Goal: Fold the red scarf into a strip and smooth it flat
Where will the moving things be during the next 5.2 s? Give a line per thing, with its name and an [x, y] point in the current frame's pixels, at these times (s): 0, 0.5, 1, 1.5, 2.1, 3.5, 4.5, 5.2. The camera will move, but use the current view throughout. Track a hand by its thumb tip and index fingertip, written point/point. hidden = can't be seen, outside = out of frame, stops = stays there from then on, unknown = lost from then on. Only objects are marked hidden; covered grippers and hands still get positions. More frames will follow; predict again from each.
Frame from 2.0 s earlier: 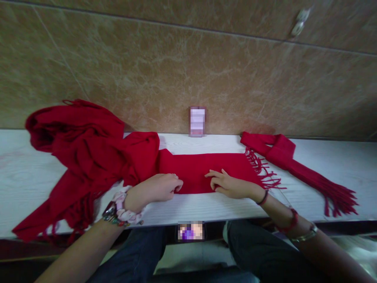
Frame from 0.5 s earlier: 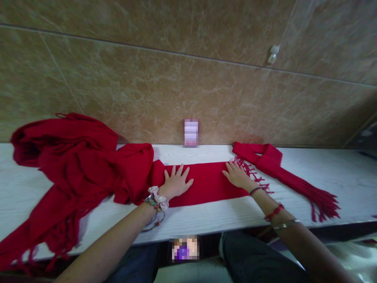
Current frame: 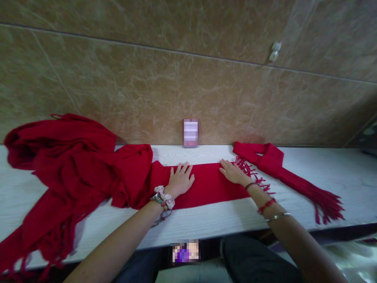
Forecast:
left hand: [193, 175]/[191, 166] [198, 180]/[195, 169] [203, 184]/[200, 172] [198, 174]/[195, 165] [196, 175]/[193, 165] [197, 178]/[191, 168] [187, 174]/[184, 165] [189, 166]/[190, 166]
right hand: [220, 170]/[218, 163] [213, 182]/[210, 171] [210, 187]/[209, 173] [209, 172]/[208, 162] [216, 170]/[216, 160] [203, 180]/[202, 167] [215, 165]/[211, 162] [211, 163]/[207, 160]

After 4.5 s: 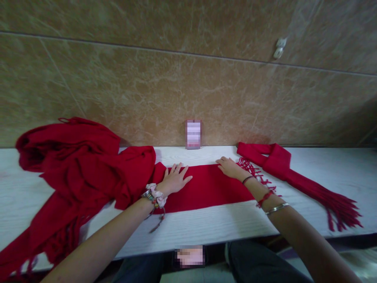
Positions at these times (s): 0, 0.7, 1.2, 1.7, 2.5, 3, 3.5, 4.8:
red fringed scarf: [186, 188] [188, 187] [188, 188] [188, 187] [191, 178] [187, 180] [184, 179] [176, 181]
left hand: [191, 176]/[187, 167] [192, 168]/[193, 168] [193, 167]/[194, 167] [191, 167]/[191, 168] [206, 160]/[208, 154] [161, 156]/[157, 151] [122, 160]/[126, 154] [147, 192]/[155, 194]
right hand: [218, 167]/[215, 164] [215, 164]/[211, 161] [216, 167]/[214, 166] [239, 162]/[238, 163] [257, 149]/[256, 150] [210, 177]/[207, 168] [224, 175]/[219, 166] [192, 190]/[186, 183]

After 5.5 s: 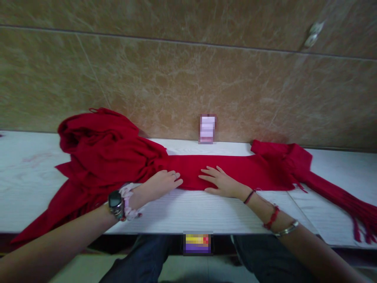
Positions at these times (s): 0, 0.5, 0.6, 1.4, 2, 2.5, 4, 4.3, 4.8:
left hand: [173, 183]/[180, 184] [173, 181]/[180, 182] [173, 180]/[180, 182] [179, 181]/[187, 183] [196, 176]/[200, 171] [198, 185]/[197, 168] [206, 186]/[208, 187] [206, 189]/[211, 189] [206, 189]/[213, 190]
right hand: [205, 191]/[198, 178] [204, 191]/[198, 182] [204, 188]/[199, 182] [211, 186]/[204, 183] [212, 195]/[203, 191] [219, 184]/[218, 169] [225, 184]/[225, 188] [232, 188]/[233, 192] [232, 188]/[229, 192]

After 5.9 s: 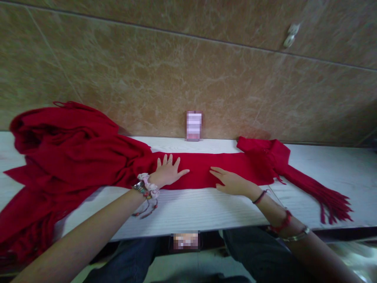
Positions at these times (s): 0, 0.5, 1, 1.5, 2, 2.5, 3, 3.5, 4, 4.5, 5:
red fringed scarf: [178, 171] [178, 171] [176, 171] [171, 171] [166, 173] [166, 173] [167, 173] [168, 173] [168, 173] stops
left hand: [189, 171]/[180, 159] [193, 170]/[188, 159] [178, 171]/[176, 158] [178, 163]/[179, 154] [120, 153]/[120, 150] [178, 167]/[179, 158] [177, 168]/[177, 159] [186, 166]/[186, 157] [191, 172]/[193, 167] [185, 183]/[197, 181] [190, 180]/[196, 181]
right hand: [218, 185]/[210, 172] [205, 170]/[200, 161] [211, 165]/[210, 156] [200, 168]/[199, 157] [194, 170]/[193, 160] [203, 165]/[202, 156] [223, 163]/[222, 155] [197, 172]/[195, 161] [225, 168]/[222, 159] [225, 184]/[211, 181] [229, 179]/[221, 178]

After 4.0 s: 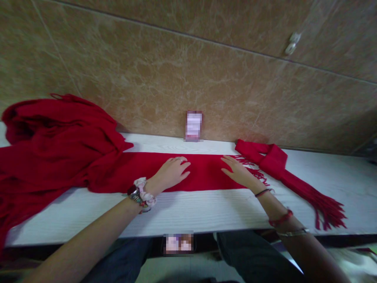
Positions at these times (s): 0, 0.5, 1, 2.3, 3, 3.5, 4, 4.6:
left hand: [188, 172]/[190, 166] [181, 183]/[193, 181] [186, 180]/[193, 181] [185, 183]/[200, 184] [197, 190]/[207, 183] [202, 186]/[207, 177] [197, 179]/[198, 166] [198, 180]/[188, 161]
right hand: [223, 169]/[220, 160] [222, 185]/[208, 182] [226, 181]/[218, 179] [244, 181]/[238, 185] [246, 184]/[240, 187] [248, 183]/[241, 185] [223, 179]/[219, 168] [200, 166]/[197, 158]

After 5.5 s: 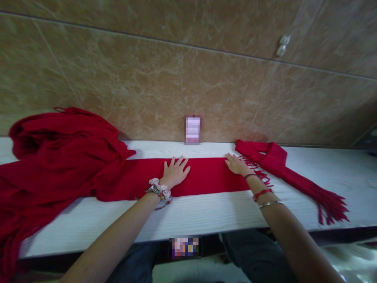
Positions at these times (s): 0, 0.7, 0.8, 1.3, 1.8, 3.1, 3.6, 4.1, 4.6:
left hand: [190, 167]/[188, 159] [179, 167]/[175, 159] [179, 165]/[176, 158] [189, 197]/[192, 187] [188, 187]/[192, 188] [194, 189]/[201, 190] [199, 185]/[200, 176] [195, 188]/[196, 174] [205, 191]/[211, 190]
right hand: [226, 162]/[223, 156] [233, 166]/[232, 159] [225, 165]/[226, 156] [214, 194]/[205, 187] [214, 186]/[211, 187] [244, 182]/[240, 185] [230, 184]/[223, 173] [243, 184]/[238, 173] [255, 184]/[244, 185]

